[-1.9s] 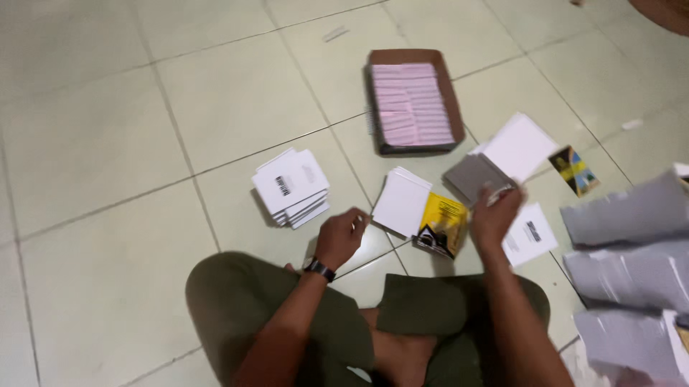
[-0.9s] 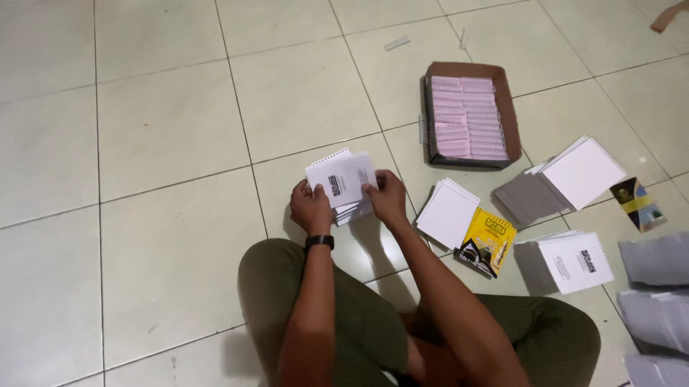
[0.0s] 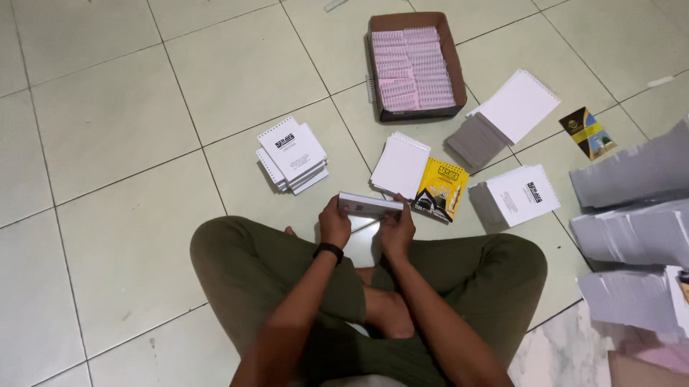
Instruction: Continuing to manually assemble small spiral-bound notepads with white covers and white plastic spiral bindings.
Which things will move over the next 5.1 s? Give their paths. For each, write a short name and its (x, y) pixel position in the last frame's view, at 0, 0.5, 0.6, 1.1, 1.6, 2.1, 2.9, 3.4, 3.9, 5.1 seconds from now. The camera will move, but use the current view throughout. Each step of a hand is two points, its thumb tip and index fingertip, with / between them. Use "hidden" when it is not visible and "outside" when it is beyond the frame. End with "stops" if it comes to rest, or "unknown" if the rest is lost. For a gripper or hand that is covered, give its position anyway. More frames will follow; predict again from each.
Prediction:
white notepad with printed title page: (370, 205) (381, 203) (387, 203) (379, 199) (369, 199) (358, 192) (363, 198) (353, 199) (356, 220) (354, 225)
yellow printed cover: (440, 190) (440, 190) (440, 190) (440, 190) (440, 190) (440, 190) (442, 185) (396, 182) (353, 198) (347, 203)
plain white back cover: (401, 166) (401, 166) (401, 166) (401, 166) (401, 166) (401, 166) (401, 166) (401, 166) (401, 166) (376, 181)
left hand: (344, 208)/(344, 196) (348, 206)/(348, 195) (358, 212)/(359, 197) (352, 201)/(349, 189) (347, 202)/(340, 196) (353, 193)/(345, 186) (360, 196)/(353, 183) (344, 174)/(349, 180) (348, 188)/(339, 185) (336, 161)/(330, 186)
right hand: (388, 216)/(399, 197) (389, 213)/(393, 214) (389, 212)/(392, 214) (396, 216)/(400, 213) (383, 213)/(388, 213) (364, 210)/(366, 218) (443, 212)/(435, 211) (405, 204)/(394, 193) (391, 190)/(397, 163) (382, 206)/(367, 195)

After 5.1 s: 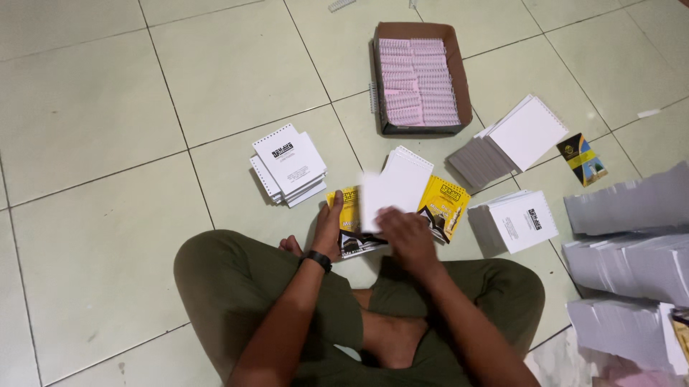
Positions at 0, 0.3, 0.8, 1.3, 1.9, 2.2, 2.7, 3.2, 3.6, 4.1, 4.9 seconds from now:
white notepad with printed title page: (361, 250) (360, 247) (377, 222) (372, 221) (371, 220) (368, 228) (371, 222) (359, 201) (360, 202) (359, 198) (335, 162)
yellow printed cover: (349, 220) (339, 206) hidden hidden hidden hidden hidden hidden hidden hidden hidden
plain white back cover: (382, 201) (370, 213) hidden hidden hidden hidden hidden hidden hidden hidden hidden
white spiral binding coil: (374, 98) (374, 98) (374, 98) (374, 98) (374, 98) (374, 98) (374, 98) (374, 98) hidden hidden (357, 230)
left hand: (345, 181)/(331, 201) (362, 209)/(350, 196) (360, 232)/(361, 216) (361, 228)/(351, 215) (358, 225)/(355, 218) (362, 227)/(346, 210) (365, 223)/(355, 208) (354, 199)/(348, 187) (353, 200)/(346, 186) (355, 197)/(351, 187) (335, 164)/(322, 156)
right hand: (388, 228)/(374, 217) (380, 223)/(403, 190) (387, 238)/(387, 228) (381, 235)/(384, 234) (381, 233)/(383, 233) (375, 243)/(384, 221) (380, 238)/(392, 212) (385, 206)/(400, 186) (355, 104)/(366, 95) (363, 119)/(354, 114) (365, 243)/(382, 222)

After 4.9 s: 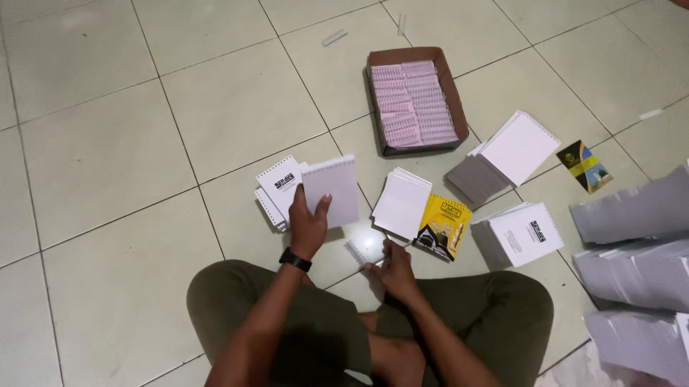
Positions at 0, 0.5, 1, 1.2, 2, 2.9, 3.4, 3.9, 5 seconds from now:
white notepad with printed title page: (331, 192) (323, 193) (322, 190) (321, 190) (354, 224) (359, 241) (361, 247) (360, 250) (368, 260)
white spiral binding coil: (358, 254) (337, 243) (356, 252) (365, 255) (420, 232) (363, 204) (370, 208) (375, 211) (381, 219)
left hand: (330, 195)/(318, 187) (320, 196)/(311, 192) (316, 194)/(308, 190) (315, 195)/(308, 189) (355, 218)/(337, 199) (360, 237)/(361, 227) (360, 241)/(360, 233) (360, 244)/(361, 234) (370, 252)/(377, 235)
right hand: (368, 265)/(383, 243) (348, 257)/(348, 244) (352, 288)/(376, 247) (358, 277)/(379, 242) (414, 235)/(429, 207) (365, 210)/(363, 196) (371, 217)/(370, 203) (370, 223)/(370, 204) (379, 214)/(381, 219)

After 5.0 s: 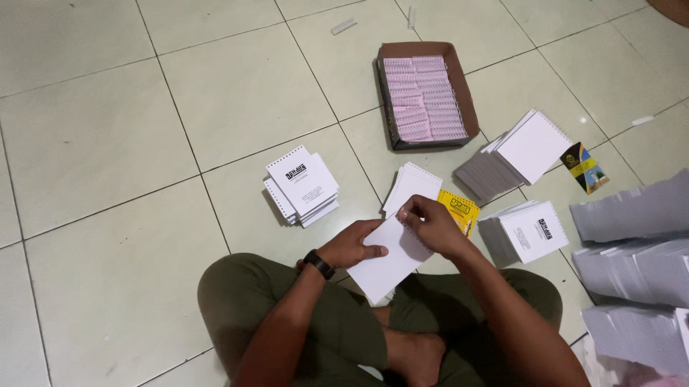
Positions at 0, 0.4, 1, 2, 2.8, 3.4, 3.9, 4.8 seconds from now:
right hand: (401, 211)/(402, 216) (398, 218)/(405, 221) (400, 222)/(403, 222) (407, 225)/(411, 231) (414, 233)/(418, 239) (420, 230)/(422, 230) (417, 235)/(425, 240) (414, 238)/(416, 228)

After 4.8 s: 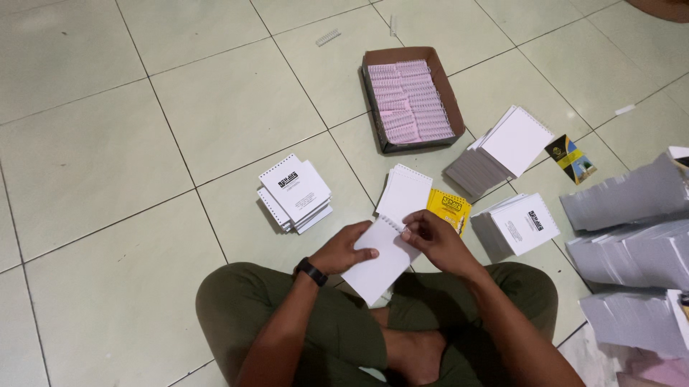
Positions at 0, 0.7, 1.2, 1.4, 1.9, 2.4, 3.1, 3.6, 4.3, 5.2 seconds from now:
white notepad with printed title page: (380, 261) (385, 267) (385, 267) (383, 265) (381, 265) (382, 259) (377, 247) (384, 242) (393, 234) (519, 136)
white spiral binding coil: (392, 224) (395, 226) (401, 228) (401, 228) (399, 228) (397, 223) (400, 223) (388, 222) (394, 207) (536, 113)
left hand: (381, 253)/(384, 236) (390, 261)/(388, 237) (392, 263)/(389, 235) (385, 255)/(389, 237) (385, 258)/(391, 238) (385, 254)/(387, 231) (378, 243)/(381, 223) (381, 245)/(380, 229) (378, 243)/(368, 236) (372, 270)/(364, 240)
right hand: (404, 235)/(406, 226) (399, 231)/(396, 228) (398, 238)/(402, 234) (403, 241)/(407, 242) (404, 245)/(413, 243) (403, 237)/(407, 224) (399, 231)/(404, 229) (389, 256)/(397, 243) (404, 254)/(408, 243) (522, 182)/(537, 176)

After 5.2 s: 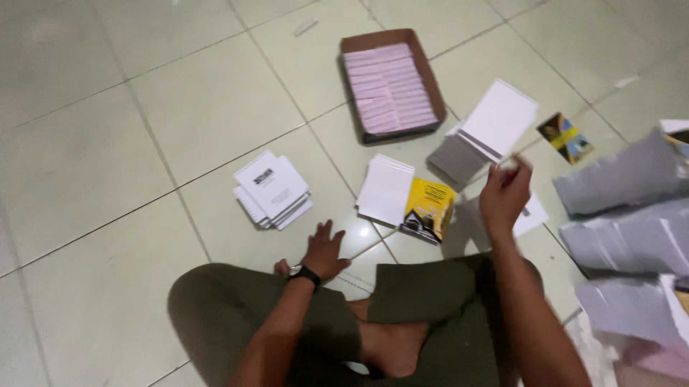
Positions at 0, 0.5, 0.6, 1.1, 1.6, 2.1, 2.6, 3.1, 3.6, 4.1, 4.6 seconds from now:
white notepad with printed title page: (270, 184) (267, 182) (265, 181) (266, 181) (360, 229) (361, 230) (348, 235) (350, 234) (353, 240) (345, 266) (341, 257)
yellow printed cover: (427, 210) (427, 210) (427, 210) (427, 210) (427, 210) (427, 210) (427, 210) (423, 204) (420, 210) (345, 236) (322, 232)
left hand: (350, 262)/(342, 233) (259, 201)/(239, 191) (261, 200)/(238, 194) (258, 200)/(226, 198) (339, 232)/(336, 219) (342, 235)/(341, 228) (341, 231)/(332, 220) (341, 229)/(337, 223) (342, 235)/(336, 227) (323, 212)/(338, 216) (313, 226)/(308, 225)
right hand: (497, 166)/(514, 158) (305, 197)/(302, 184) (282, 190)/(283, 187) (280, 194)/(285, 181) (369, 241)/(372, 225) (373, 241)/(371, 238) (394, 245)/(402, 224) (424, 233)/(422, 228) (425, 230)/(422, 227) (362, 265)/(349, 252) (380, 219)/(376, 201)

